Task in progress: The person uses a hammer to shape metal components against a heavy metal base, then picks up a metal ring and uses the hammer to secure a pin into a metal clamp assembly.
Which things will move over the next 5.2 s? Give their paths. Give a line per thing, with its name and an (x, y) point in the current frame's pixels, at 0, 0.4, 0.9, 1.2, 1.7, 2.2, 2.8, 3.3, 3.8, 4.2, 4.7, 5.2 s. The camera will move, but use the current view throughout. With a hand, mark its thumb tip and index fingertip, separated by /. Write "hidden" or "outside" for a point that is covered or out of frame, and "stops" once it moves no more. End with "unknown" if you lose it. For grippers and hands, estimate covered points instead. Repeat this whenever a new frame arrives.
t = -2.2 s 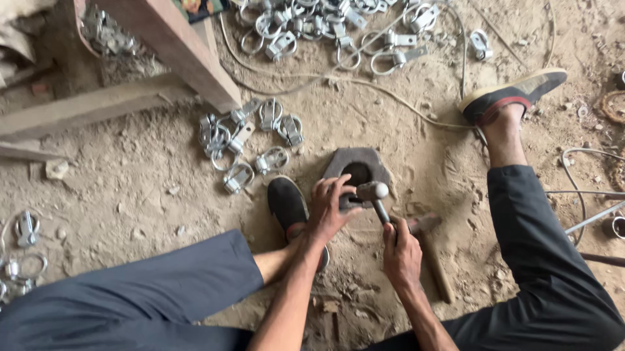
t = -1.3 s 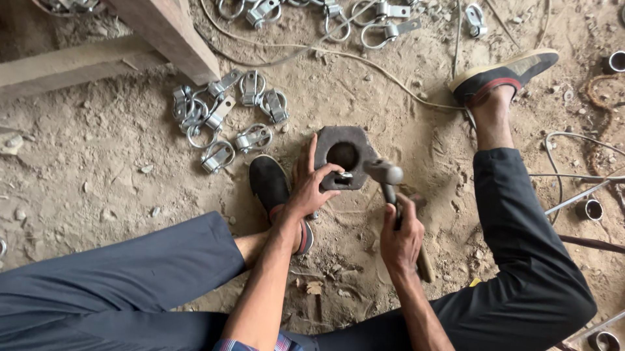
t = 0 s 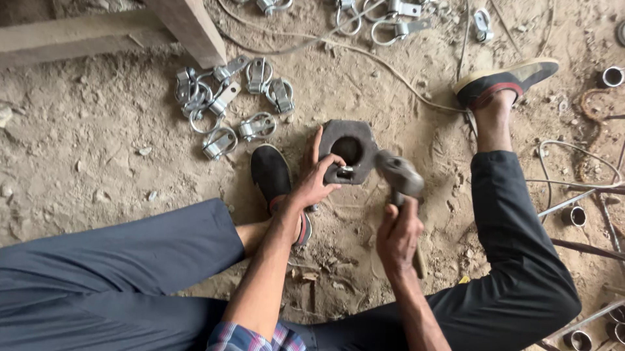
small black-handled hammer: (398, 187) (385, 178) (382, 179) (401, 206) (421, 215) (450, 206) (438, 209) (443, 205) (430, 183) (372, 195) (361, 178) (398, 197)
small metal clamp piece: (346, 171) (347, 171) (346, 170) (343, 171) (345, 168) (344, 170) (346, 169) (345, 169) (346, 169) (343, 170) (337, 169) (345, 155)
left hand: (341, 189)/(341, 165) (342, 188)/(341, 165) (342, 188)/(342, 165) (339, 188)/(339, 165) (340, 185)/(341, 163) (341, 186)/(341, 164) (340, 187)/(342, 163) (338, 188)/(340, 165) (339, 187)/(341, 164) (336, 187)/(337, 163) (336, 185)/(337, 161) (348, 160)/(348, 151)
right hand: (394, 206)/(393, 204) (383, 197)/(388, 200) (381, 200)/(380, 207) (382, 210)/(382, 209) (399, 206)/(389, 207) (416, 216)/(412, 211) (401, 205)/(397, 206) (408, 214)/(403, 213) (411, 210)/(409, 206) (367, 213)/(378, 211) (367, 194)/(373, 192) (396, 206)/(387, 213)

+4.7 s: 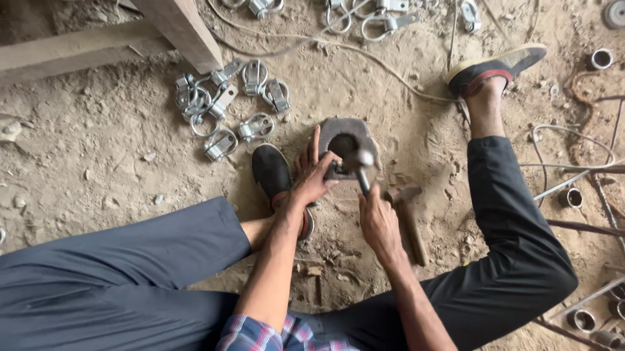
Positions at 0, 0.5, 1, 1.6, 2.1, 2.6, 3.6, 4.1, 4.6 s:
small black-handled hammer: (362, 175) (398, 193) (391, 197) (393, 187) (405, 169) (417, 164) stops
large wooden-handled hammer: (409, 222) (409, 222) (409, 222) (409, 222) (409, 222) (409, 222) (450, 200) (482, 194) (491, 194)
steel punch rod: (316, 204) (316, 204) (316, 204) hidden hidden (310, 170) (335, 160) (347, 160) (351, 163)
small metal clamp piece: (339, 169) (345, 154) (345, 123) (341, 167) (339, 167) (343, 167) (343, 167) hidden hidden
left hand: (338, 184)/(338, 161) (349, 159)/(347, 150) (352, 127)/(351, 116) (349, 171)/(343, 149) (346, 170)/(334, 156) (320, 201)/(308, 194) (343, 163)/(332, 161) (355, 156)/(349, 160) (362, 165)/(353, 159)
right hand: (369, 191)/(375, 189) (398, 202)/(389, 209) (401, 204)/(392, 203) (403, 193)/(387, 192) (412, 182)/(406, 182) (426, 175)/(439, 157) (392, 202)/(413, 198) (405, 195)/(416, 191) (396, 197)/(401, 190)

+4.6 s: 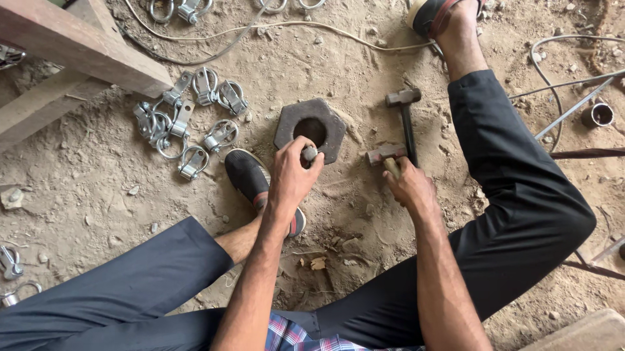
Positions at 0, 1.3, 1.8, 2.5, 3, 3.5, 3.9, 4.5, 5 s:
large wooden-handled hammer: (393, 167) hidden hidden hidden (473, 291) hidden hidden (551, 198) (469, 188)
steel punch rod: (309, 155) (323, 155) stops
left hand: (322, 154)/(312, 150) (333, 163)/(326, 148) (329, 167)/(321, 152) (306, 188)/(304, 190) (295, 266)/(286, 259) (281, 305)/(277, 294) (296, 280)/(293, 268) outside outside
right hand: (388, 174)/(395, 166) (404, 181)/(409, 181) (372, 178)/(386, 176) (362, 197)/(364, 197) (385, 182)/(377, 193) (402, 178)/(386, 182) (411, 180)/(396, 188) (400, 163)/(385, 171) (393, 165)/(382, 177)

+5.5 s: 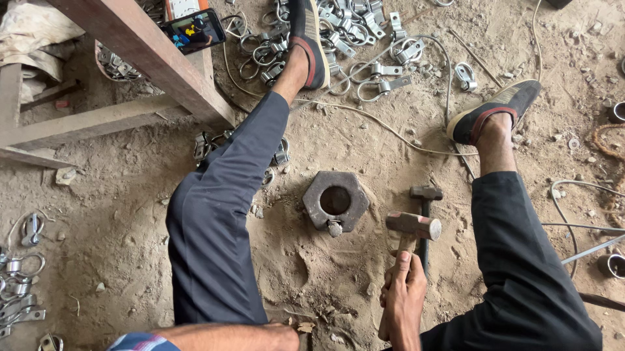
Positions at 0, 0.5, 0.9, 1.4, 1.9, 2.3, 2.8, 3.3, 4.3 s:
large wooden-handled hammer: (408, 243) (400, 236) (375, 242) (390, 245) (398, 242) (382, 251) (360, 250) (421, 248) (372, 246)
steel punch rod: (335, 228) (335, 228) (335, 228) (323, 220) (333, 227) (340, 229) (339, 227) (340, 222) (333, 237)
left hand: (319, 74)/(315, 52) (315, 176)/(309, 151) (334, 247)/(319, 214) (327, 224)/(325, 214) (338, 234)/(336, 219) (340, 237)/(338, 222) (344, 234)/(341, 220) (345, 233)/(341, 214) (338, 241)/(336, 224)
right hand: (406, 253)/(390, 259) (397, 246)/(391, 251) (370, 259)/(377, 262) (382, 256)/(384, 256) (393, 252)/(387, 255) (376, 260)/(376, 265) (356, 263)/(369, 266) (395, 265)/(400, 278) (367, 256)/(373, 264)

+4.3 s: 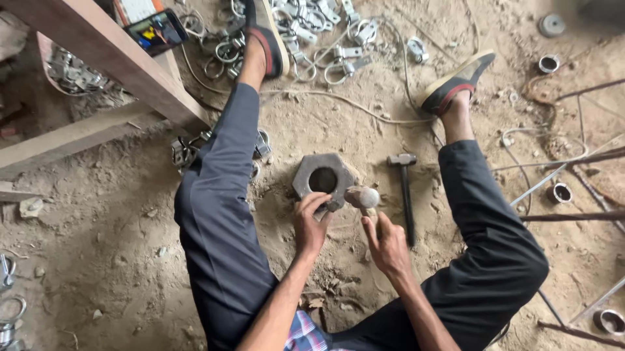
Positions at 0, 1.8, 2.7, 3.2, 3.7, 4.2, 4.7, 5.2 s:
large wooden-handled hammer: (367, 208) (348, 216) (377, 199) (346, 235) (363, 226) (370, 213) (358, 214) (354, 213)
steel punch rod: (329, 207) (320, 201) stops
left hand: (331, 211)/(327, 195) (283, 209)/(284, 199) (282, 215)/(279, 201) (273, 215)/(268, 202) (272, 209)/(277, 205) (276, 206)/(283, 203) (307, 211)/(307, 202) (310, 213)/(314, 202)
right hand: (365, 217)/(370, 224) (354, 222)/(355, 219) (375, 211)/(384, 215) (339, 242)/(356, 243) (364, 238)/(364, 247) (365, 224)/(370, 229) (364, 217)/(354, 236) (359, 218)/(346, 235)

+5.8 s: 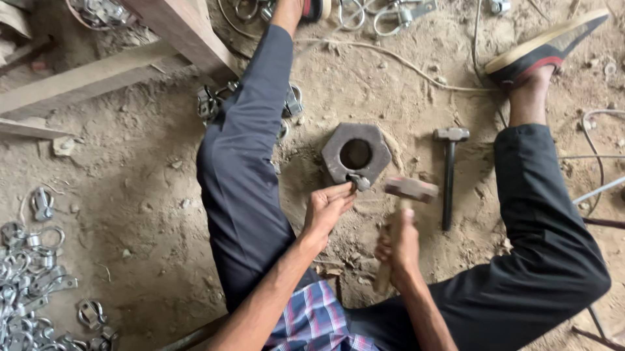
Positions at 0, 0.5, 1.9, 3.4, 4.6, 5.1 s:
large wooden-handled hammer: (404, 207) (388, 205) (383, 205) (450, 194) (438, 184) (415, 201)
heavy hexagonal metal base: (355, 153) (355, 153) (355, 153) (369, 147) (377, 162) (377, 162)
steel punch rod: (361, 182) (356, 186) (397, 182) stops
left hand: (341, 200)/(347, 183) (341, 199)/(347, 183) (308, 192)/(301, 167) (371, 142)/(383, 165) (333, 195)/(340, 194) (331, 194)/(339, 194)
right hand: (402, 212)/(382, 226) (391, 213)/(373, 230) (390, 223)/(392, 219) (440, 196)/(432, 210) (437, 200)/(444, 213) (413, 228)/(430, 228)

